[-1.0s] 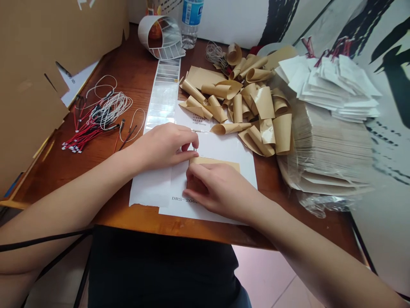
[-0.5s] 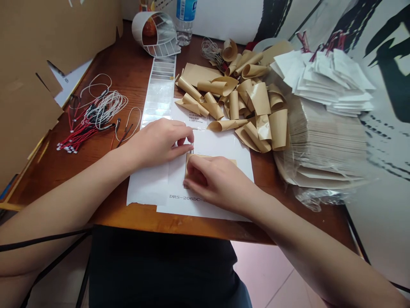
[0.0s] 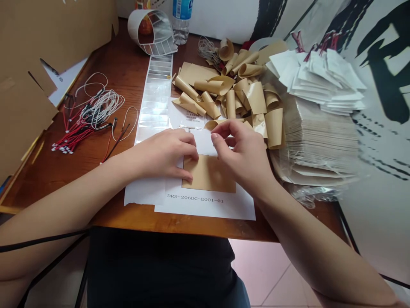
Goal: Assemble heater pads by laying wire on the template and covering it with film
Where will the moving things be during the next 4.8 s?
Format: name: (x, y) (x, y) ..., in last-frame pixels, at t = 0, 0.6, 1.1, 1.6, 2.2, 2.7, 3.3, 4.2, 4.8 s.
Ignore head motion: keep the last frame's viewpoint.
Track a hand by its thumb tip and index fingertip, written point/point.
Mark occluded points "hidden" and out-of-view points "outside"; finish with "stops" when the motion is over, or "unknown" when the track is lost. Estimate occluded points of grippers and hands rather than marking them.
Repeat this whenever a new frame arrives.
flat rectangular pad with brown paper backing and white reverse: (209, 174) (210, 173) (197, 172) (197, 173) (213, 173) (208, 166) stops
left hand: (189, 178)/(194, 161) (196, 166)/(207, 147) (185, 156)/(202, 153) (193, 158)/(195, 159) (204, 179)/(213, 179) (183, 162)/(193, 151) (187, 162)/(193, 154) (190, 163)/(191, 159) (179, 171)/(183, 172)
right hand: (214, 135)/(213, 139) (213, 145)/(217, 155) (203, 145)/(206, 152) (213, 141)/(214, 147) (235, 111)/(238, 129) (189, 181)/(191, 188) (190, 180)/(195, 190) (190, 181)/(195, 193) (191, 184)/(193, 190)

